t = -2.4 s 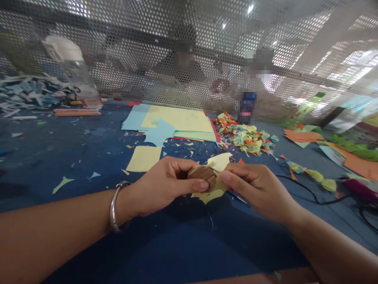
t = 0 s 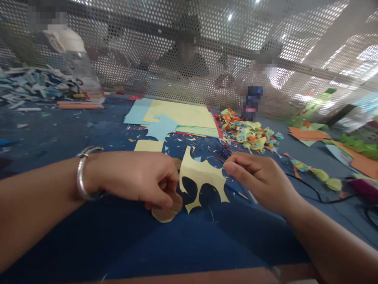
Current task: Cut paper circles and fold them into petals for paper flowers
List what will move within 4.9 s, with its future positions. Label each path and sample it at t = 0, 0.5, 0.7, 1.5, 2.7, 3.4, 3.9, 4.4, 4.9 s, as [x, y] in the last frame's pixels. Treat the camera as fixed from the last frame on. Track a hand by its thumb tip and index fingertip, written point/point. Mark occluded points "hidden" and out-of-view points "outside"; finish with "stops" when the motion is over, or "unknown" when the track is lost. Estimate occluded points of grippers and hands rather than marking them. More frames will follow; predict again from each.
large brown cardboard disc with yellow paper circle: [167, 207] [155, 187] [155, 186] [150, 189] stops
yellow paper sheet with round cutouts: [202, 175] [202, 175] [202, 175] [176, 127] [120, 124] stops
light blue paper sheet with scalloped edges: [162, 127] [162, 127] [162, 127] hidden [163, 125] [163, 124] [162, 122] [188, 149] [193, 173]
small black thread snips: [226, 163] [222, 162] [222, 162] [219, 164] [214, 175] [214, 175] [214, 175] [229, 156] [230, 156]
left hand: [174, 206]/[165, 208] [161, 191]/[165, 181] [169, 186]/[164, 180] [172, 126]/[165, 129] [162, 134]/[155, 126] [160, 133]/[151, 127] [155, 128]/[152, 127] [172, 141]/[182, 120] [189, 157]/[199, 140]
right hand: [224, 163]/[233, 180] [219, 168]/[233, 180] [219, 169]/[231, 180] [215, 171]/[228, 182] [206, 180]/[222, 188] [205, 180]/[221, 189] [205, 180]/[221, 188] [220, 162]/[229, 170] [219, 161]/[223, 166]

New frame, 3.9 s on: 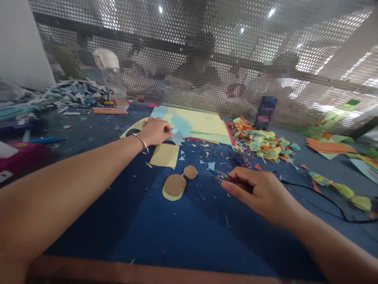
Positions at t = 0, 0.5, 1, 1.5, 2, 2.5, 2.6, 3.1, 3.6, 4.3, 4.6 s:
small brown cardboard disc: [190, 172] [190, 172] [191, 172] [192, 171] [214, 155] [222, 164] [219, 160] [215, 159] [223, 163] stops
light blue paper sheet with scalloped edges: [179, 128] [205, 153] [210, 175] [220, 152] [229, 139] [221, 144] [219, 144] [212, 143] [210, 142] [211, 142] [211, 135]
small black thread snips: [230, 179] [245, 161] [247, 162] [262, 148] [276, 145] [262, 150] [272, 150] [250, 168] [237, 167] [240, 165] [247, 161]
left hand: [173, 133]/[170, 132] [192, 146]/[200, 127] [208, 161]/[217, 146] [193, 165]/[188, 158] [214, 153]/[205, 152] [226, 163]/[214, 159] [223, 160]/[213, 153] [222, 160]/[198, 114] [221, 144]/[189, 116] [224, 156]/[195, 127] unknown
right hand: [222, 183]/[236, 193] [237, 167]/[245, 176] [236, 166]/[239, 171] [249, 155]/[252, 163] [258, 150]/[259, 154] [246, 155]/[247, 159] [252, 155]/[254, 153] [230, 170]/[236, 166] [223, 173]/[227, 161] [225, 173]/[229, 161] [230, 165]/[239, 161]

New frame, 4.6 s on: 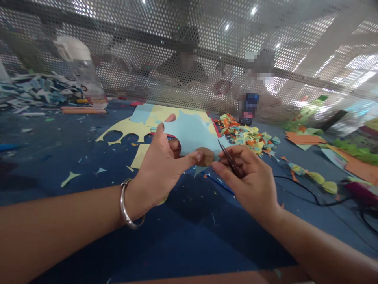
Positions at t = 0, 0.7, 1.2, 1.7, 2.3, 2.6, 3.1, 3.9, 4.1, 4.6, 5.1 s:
small brown cardboard disc: [206, 161] [207, 162] [207, 164] [207, 165] [199, 152] [196, 146] [205, 156] stops
light blue paper sheet with scalloped edges: [193, 134] [197, 138] [196, 138] [194, 137] [184, 133] [178, 130] [185, 138] [185, 138] [185, 137] [187, 133] [191, 131]
small black thread snips: [230, 159] [232, 159] [230, 160] [230, 160] [227, 152] [222, 156] [217, 160] [219, 157] [219, 157] [218, 156] [216, 157]
right hand: [214, 164]/[223, 160] [216, 165]/[224, 162] [216, 167]/[222, 164] [214, 165]/[220, 163] [228, 155]/[222, 162] [221, 156]/[219, 169] [220, 156]/[225, 175] [221, 154]/[225, 174] [221, 155]/[224, 174] [221, 156]/[222, 175] [220, 158]/[224, 177]

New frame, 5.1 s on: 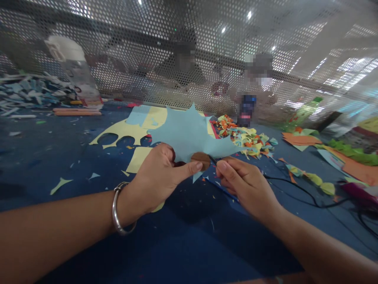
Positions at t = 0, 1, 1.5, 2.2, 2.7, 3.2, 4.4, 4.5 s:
small brown cardboard disc: [201, 161] [199, 167] [199, 168] [196, 174] [198, 175] [209, 167] [195, 159] [196, 160]
light blue paper sheet with scalloped edges: [188, 134] [191, 138] [193, 140] [195, 145] [195, 146] [217, 131] [208, 131] [210, 133]
small black thread snips: [214, 161] [212, 165] [211, 166] [207, 170] [213, 170] [230, 164] [211, 165] [212, 164]
left hand: [205, 165]/[167, 168] [204, 170]/[178, 173] [202, 171]/[173, 165] [198, 177]/[187, 177] [204, 178]/[197, 173] [216, 174]/[208, 168] [205, 156]/[196, 157] [206, 158]/[197, 158]
right hand: [218, 162]/[222, 181] [214, 165]/[220, 182] [211, 166]/[221, 185] [209, 170]/[222, 188] [204, 178]/[211, 181] [213, 171]/[218, 175] [214, 165]/[216, 183] [215, 165]/[216, 183]

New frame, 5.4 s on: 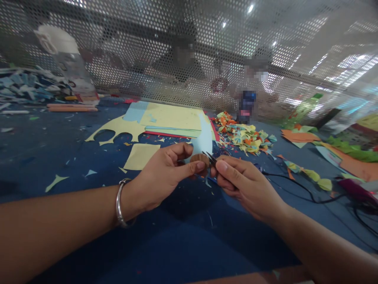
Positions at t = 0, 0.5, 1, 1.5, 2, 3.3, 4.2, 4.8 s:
small brown cardboard disc: [200, 164] [194, 154] [191, 151] [199, 163] [201, 165] [200, 163] [199, 166] [199, 168]
light blue paper sheet with scalloped edges: [204, 136] [206, 127] [203, 120] [221, 136] [221, 136] [219, 148] [210, 154] [210, 158]
left hand: [210, 164]/[198, 162] [204, 154]/[188, 150] [202, 150]/[184, 150] [211, 164]/[201, 165] [211, 165]/[200, 168] [211, 166]/[205, 169] [209, 170]/[203, 176] [208, 172]/[203, 176]
right hand: [215, 160]/[217, 179] [215, 159]/[216, 179] [213, 159]/[214, 179] [213, 160]/[213, 179] [212, 161]/[216, 181] [216, 165]/[222, 181] [212, 167]/[215, 181] [212, 168]/[219, 184]

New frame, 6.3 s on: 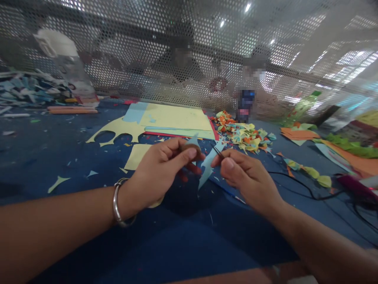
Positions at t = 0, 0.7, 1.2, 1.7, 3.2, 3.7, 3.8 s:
small brown cardboard disc: [191, 151] [199, 165] [201, 167] [200, 165] [199, 172] stops
light blue paper sheet with scalloped edges: [210, 163] [209, 174] stops
small black thread snips: [219, 153] [215, 158] [214, 166] [214, 164] [213, 168] [214, 165] [214, 165]
left hand: [200, 150]/[195, 158] [208, 163]/[204, 172] [211, 168]/[207, 176] [211, 167]/[204, 172] [208, 177]/[203, 182] stops
right hand: [217, 160]/[216, 171] [215, 164]/[222, 181] [214, 169]/[226, 189] [214, 166]/[229, 187] [211, 172]/[227, 189] [213, 169]/[231, 188] [213, 169]/[230, 188]

